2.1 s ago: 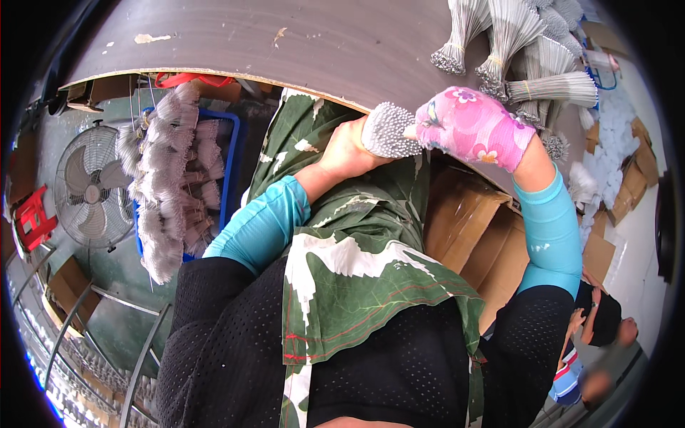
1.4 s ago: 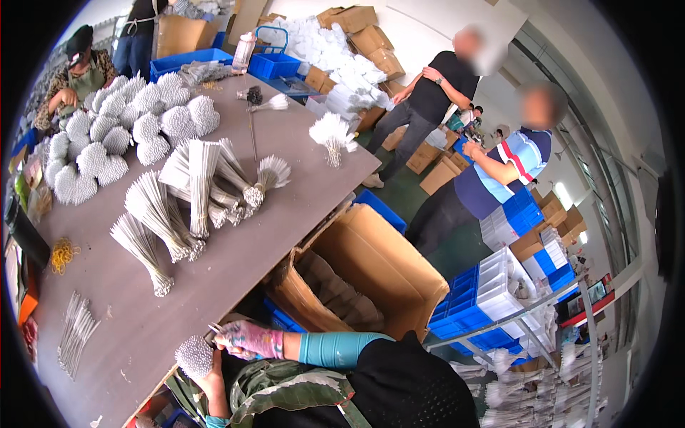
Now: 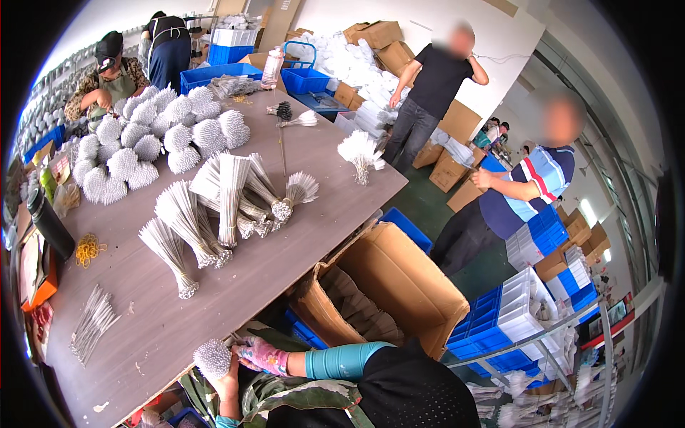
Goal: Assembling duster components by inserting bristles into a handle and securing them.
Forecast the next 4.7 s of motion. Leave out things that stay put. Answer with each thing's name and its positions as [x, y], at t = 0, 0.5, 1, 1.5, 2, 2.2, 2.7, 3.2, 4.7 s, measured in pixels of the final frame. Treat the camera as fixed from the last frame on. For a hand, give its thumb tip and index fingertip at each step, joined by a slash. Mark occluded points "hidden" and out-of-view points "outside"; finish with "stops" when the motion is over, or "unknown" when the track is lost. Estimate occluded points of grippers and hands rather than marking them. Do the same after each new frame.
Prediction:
bundle of white bristle stems: [212, 358] [212, 359] [209, 359] [212, 359] [226, 351] [225, 350] [225, 349] [222, 355] [218, 352]
left hand: [235, 353]/[217, 345] [235, 355]/[216, 345] [230, 358]/[213, 346] [229, 362]/[220, 350] [245, 354]/[233, 341] [245, 353]/[230, 339] [241, 352]/[228, 341] [241, 356]/[224, 345] [234, 353]/[218, 340]
right hand: [231, 346]/[231, 348] [231, 346]/[228, 346] [229, 350]/[225, 351] [233, 363]/[229, 361] [241, 356]/[242, 359] [239, 359]/[236, 353] [234, 363]/[227, 345] [235, 363]/[225, 348] [178, 326]/[180, 326]

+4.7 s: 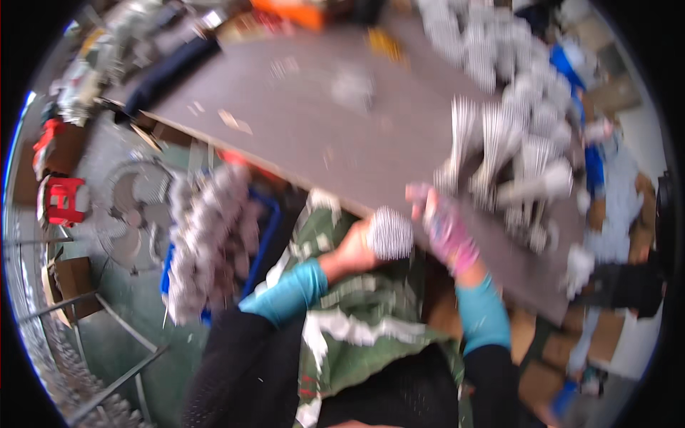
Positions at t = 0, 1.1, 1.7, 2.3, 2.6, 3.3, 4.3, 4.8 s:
right hand: [424, 197]/[412, 193] [405, 248]/[410, 246] [407, 246]/[418, 248] [403, 243]/[416, 236] [404, 243]/[417, 234] [401, 241]/[414, 231] [405, 249]/[415, 246] [412, 250]/[422, 251]

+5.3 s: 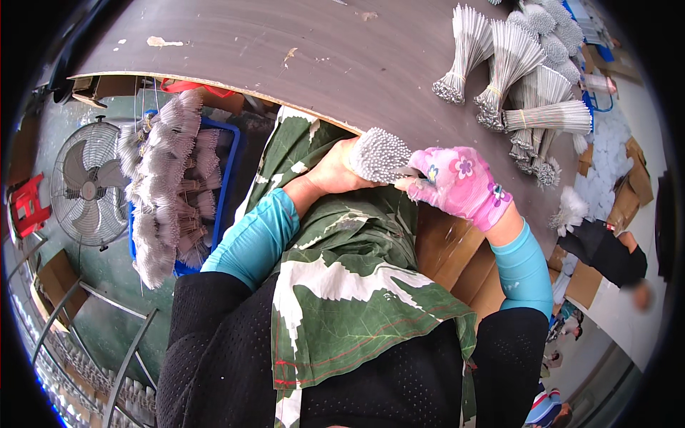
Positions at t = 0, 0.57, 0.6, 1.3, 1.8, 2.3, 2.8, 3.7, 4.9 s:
bundle of white bristle stems: [380, 156] [382, 156] [383, 156] [385, 156] [384, 156] [385, 157] [386, 157] [385, 157] [395, 153]
small metal snips: [408, 171] [402, 179] [402, 180] [396, 189] [396, 188] [396, 190] [392, 188] [392, 186] hidden
left hand: [382, 184]/[386, 155] [386, 185]/[387, 152] [386, 185]/[387, 152] [388, 184]/[387, 150] [388, 183]/[386, 150] [388, 192]/[384, 137] [389, 189]/[379, 137] [391, 185]/[379, 139] [404, 181]/[394, 149]
right hand: [405, 185]/[416, 168] [415, 172]/[415, 179] [414, 173]/[416, 179] [403, 187]/[396, 203] [403, 189]/[396, 207] [405, 192]/[394, 206] [401, 187]/[391, 205] [398, 184]/[392, 203] [433, 169]/[431, 184]

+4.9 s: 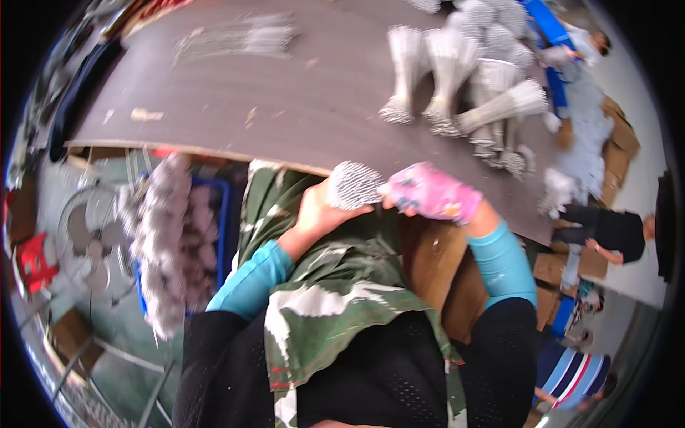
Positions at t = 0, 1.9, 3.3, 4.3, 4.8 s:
left hand: [367, 210]/[354, 182] [364, 215]/[342, 181] stops
right hand: [384, 192]/[388, 205] [361, 208]/[381, 208] [356, 202]/[377, 207] stops

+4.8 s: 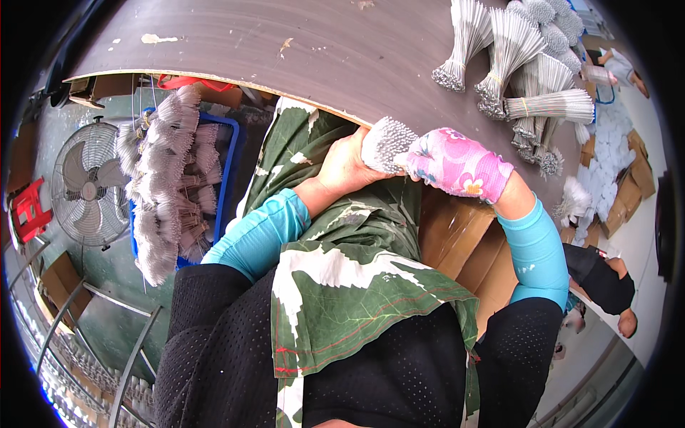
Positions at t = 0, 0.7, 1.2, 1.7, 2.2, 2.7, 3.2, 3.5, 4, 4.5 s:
right hand: [402, 164]/[419, 176] [406, 165]/[415, 168] [408, 160]/[424, 175] [404, 165]/[425, 171] [409, 161]/[416, 159] [405, 159]/[418, 155] [396, 154]/[410, 147] [405, 153]/[413, 147] [399, 159]/[423, 170] [401, 161]/[430, 169]

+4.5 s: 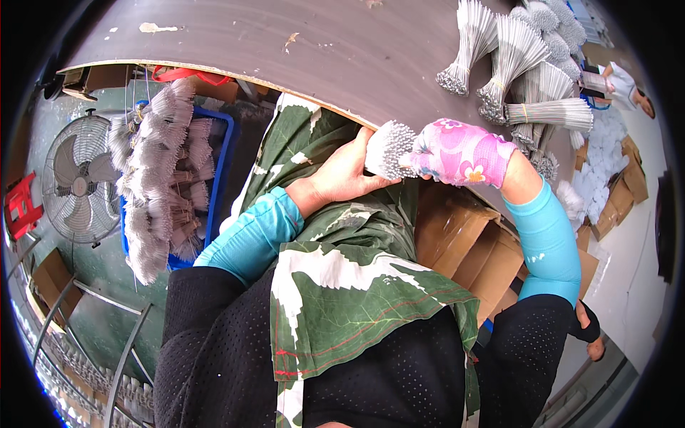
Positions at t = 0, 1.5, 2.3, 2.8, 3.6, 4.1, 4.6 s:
left hand: [393, 182]/[385, 126] [390, 176]/[375, 136] stops
right hand: [404, 164]/[431, 172] [404, 166]/[428, 175] [408, 165]/[428, 181] [406, 165]/[423, 170] [399, 167]/[411, 173] [396, 165]/[412, 180] [398, 166]/[411, 181]

